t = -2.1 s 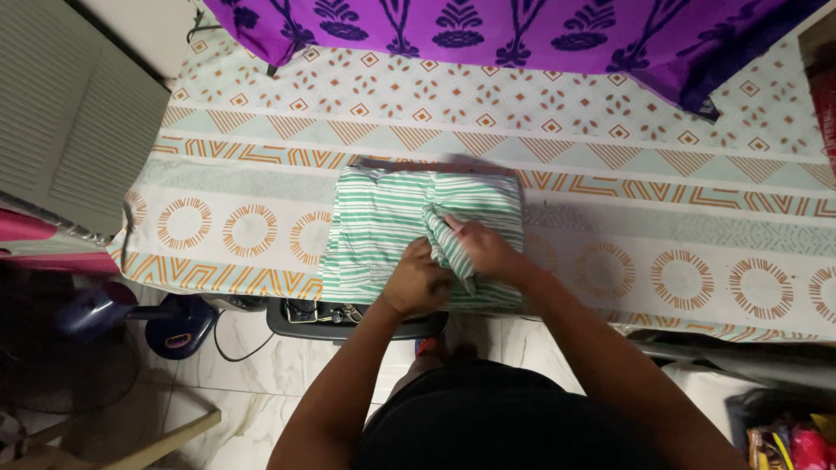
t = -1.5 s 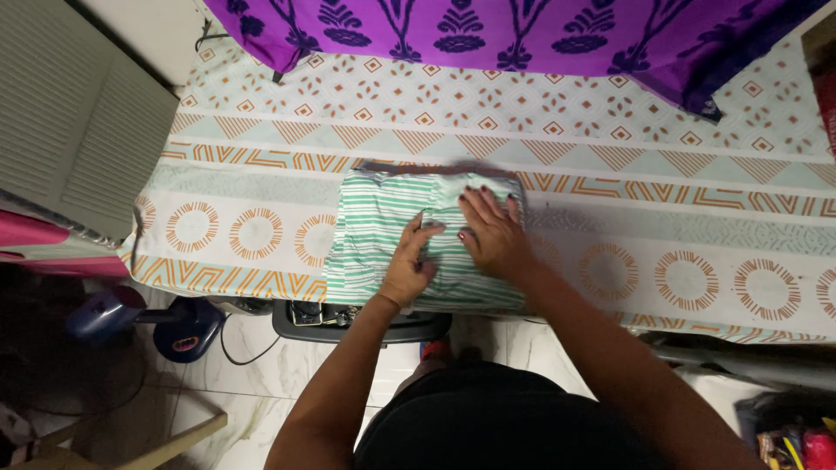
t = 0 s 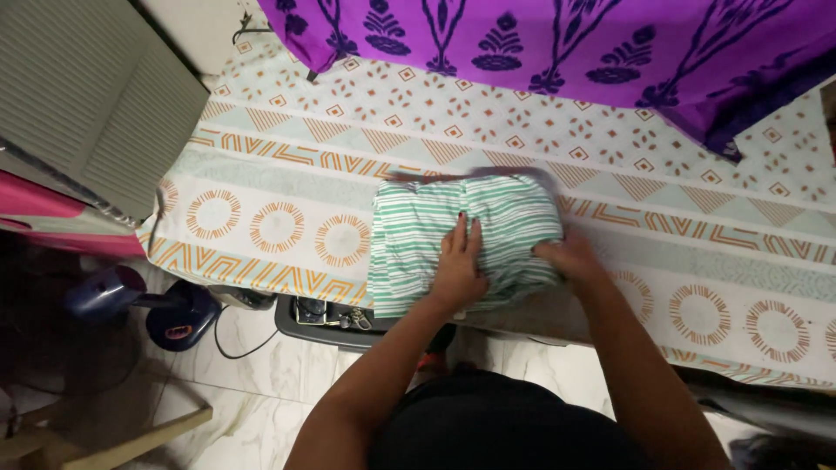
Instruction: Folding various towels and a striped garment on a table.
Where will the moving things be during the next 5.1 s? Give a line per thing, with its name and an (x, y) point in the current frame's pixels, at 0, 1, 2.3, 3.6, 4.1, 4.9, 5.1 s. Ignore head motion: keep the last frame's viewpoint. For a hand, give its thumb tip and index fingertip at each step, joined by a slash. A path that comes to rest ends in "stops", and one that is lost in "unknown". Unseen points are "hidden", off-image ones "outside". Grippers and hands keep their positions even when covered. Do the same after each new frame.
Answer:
green and white striped garment: (464, 242) (452, 239) (446, 259) (444, 273) (432, 240) (602, 324) (708, 405)
left hand: (478, 275)/(476, 222) (429, 200)/(425, 196) (429, 201)/(418, 186) (445, 253)/(444, 217) (422, 244)/(371, 224) (565, 313)/(557, 281) (669, 393)/(672, 364)
right hand: (536, 250)/(533, 235) (424, 282)/(410, 242) (449, 224)/(464, 188) (447, 253)/(454, 216) (453, 278)/(469, 239) (637, 362)/(630, 317) (745, 458)/(739, 404)

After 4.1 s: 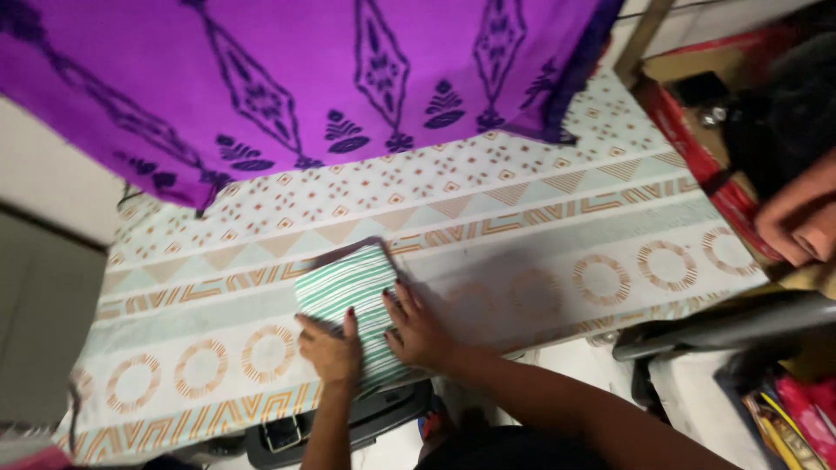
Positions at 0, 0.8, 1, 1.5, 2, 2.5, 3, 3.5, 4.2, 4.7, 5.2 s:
green and white striped garment: (355, 307) (504, 305) (594, 325) outside outside outside outside outside outside outside outside
left hand: (349, 314)/(295, 316) (488, 322)/(475, 296) (591, 352)/(588, 326) outside outside outside outside outside outside outside outside
right hand: (386, 333)/(385, 293) (555, 338)/(538, 302) (669, 379)/(647, 336) outside outside outside outside outside outside outside outside

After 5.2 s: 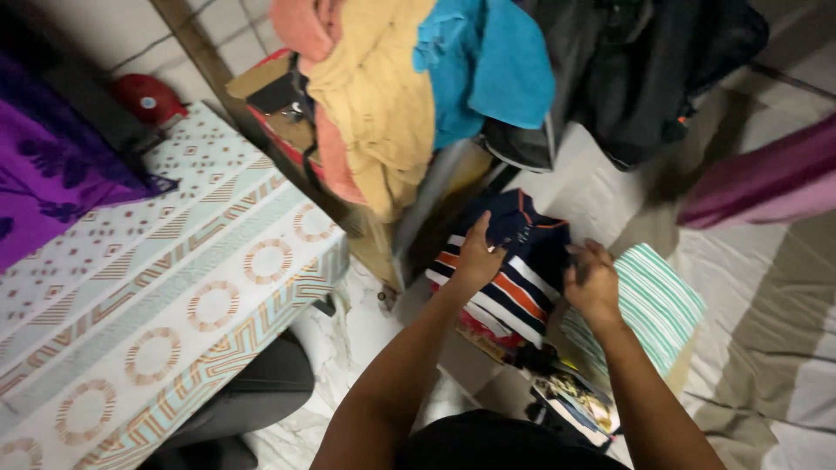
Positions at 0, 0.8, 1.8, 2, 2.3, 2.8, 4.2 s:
turquoise towel: (483, 65) (483, 65) (483, 65) (483, 65) (483, 65) (483, 65) (381, 89)
tan yellow towel: (372, 104) (411, 89) (399, 98) (412, 93) (408, 100) (383, 96) (215, 122)
salmon pink towel: (307, 26) (307, 26) (330, 29) (338, 19) (333, 30) (320, 51) (149, 103)
left hand: (502, 246)/(487, 209) (345, 180)/(332, 154) (315, 104)/(300, 95) (278, 44)/(278, 57) (283, 69)/(291, 73) (293, 113)/(298, 109) (148, 134)/(153, 132)
right hand: (571, 269)/(571, 246) (354, 129)/(372, 100) (294, 41)/outside (300, 76)/(344, 6) (308, 75)/(348, 38) (303, 86)/(315, 57) (201, 104)/(217, 83)

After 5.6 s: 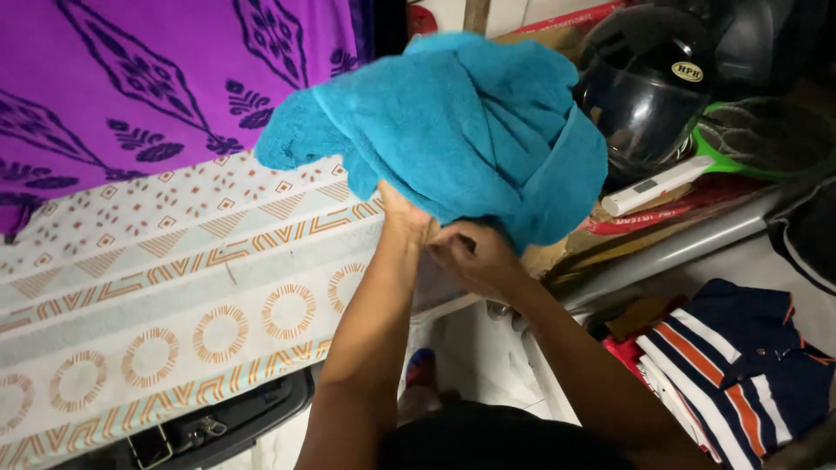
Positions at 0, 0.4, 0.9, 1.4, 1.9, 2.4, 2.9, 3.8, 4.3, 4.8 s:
turquoise towel: (444, 131) (442, 121) (369, 187) (304, 197) (261, 217) (285, 231) (165, 240) (118, 233) (182, 248) (179, 247)
tan yellow towel: (555, 258) (487, 256) (327, 191) stops
salmon pink towel: hidden (590, 227) (485, 77) stops
left hand: (379, 144)/(417, 126) (333, 145)/(362, 112) (249, 254)/(283, 243) (255, 239)/(258, 245) (118, 302)/(136, 292) (162, 284)/(176, 274) (67, 292)/(76, 280) outside/(1, 265) (144, 276)/(163, 263) (226, 327)/(230, 293)
right hand: (435, 244)/(433, 239) (480, 197)/(492, 179) (370, 315)/(365, 305) (319, 294)/(319, 241) (359, 114)/(364, 96) (323, 233)/(331, 188) (251, 161)/(273, 110) (300, 203)/(301, 191) (314, 242)/(327, 237) (220, 250)/(222, 226)

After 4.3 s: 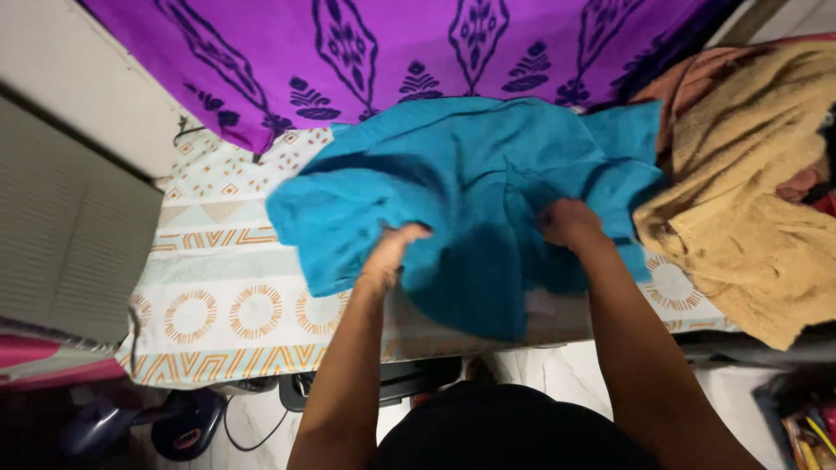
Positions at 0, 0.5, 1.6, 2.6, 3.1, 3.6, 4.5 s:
turquoise towel: (464, 209) (473, 209) (471, 199) (487, 216) (484, 211) (472, 206) (466, 219)
left hand: (423, 228)/(419, 216) (451, 289)/(450, 256) (338, 204)/(339, 182) (342, 202)/(366, 205) (453, 187)/(417, 140) (338, 179)/(326, 173) (386, 174)/(382, 164)
right hand: (540, 224)/(547, 221) (496, 218)/(485, 193) (591, 94)/(564, 92) (516, 179)/(517, 160) (425, 226)/(418, 197) (494, 261)/(476, 226) (500, 253)/(474, 233)

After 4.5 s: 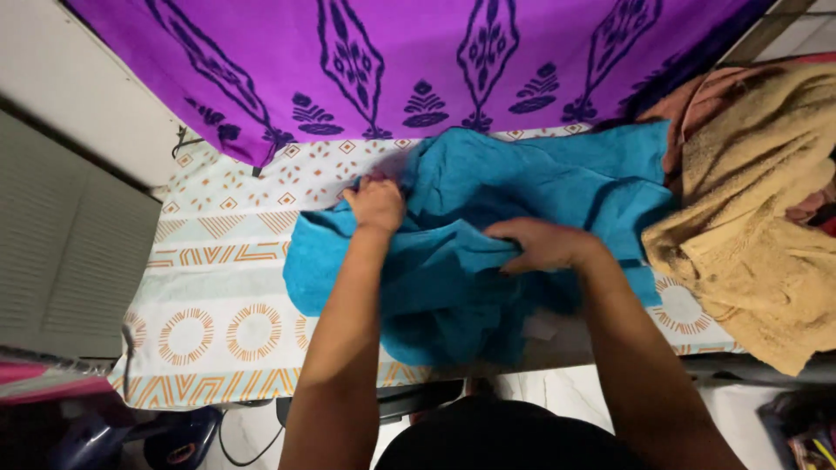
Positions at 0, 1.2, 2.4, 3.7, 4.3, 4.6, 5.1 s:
turquoise towel: (470, 235) (473, 237) (468, 227) (498, 228) (483, 221) (481, 216) (473, 213)
left hand: (392, 185)/(388, 174) (487, 221)/(486, 183) (415, 219)/(425, 211) (436, 192)/(433, 174) (405, 125)/(382, 113) (367, 120)/(350, 116) (401, 96)/(419, 75)
right hand: (503, 273)/(477, 252) (542, 252)/(539, 235) (550, 176)/(539, 165) (718, 99)/(725, 83) (652, 120)/(654, 114) (626, 92)/(631, 86) (489, 239)/(473, 204)

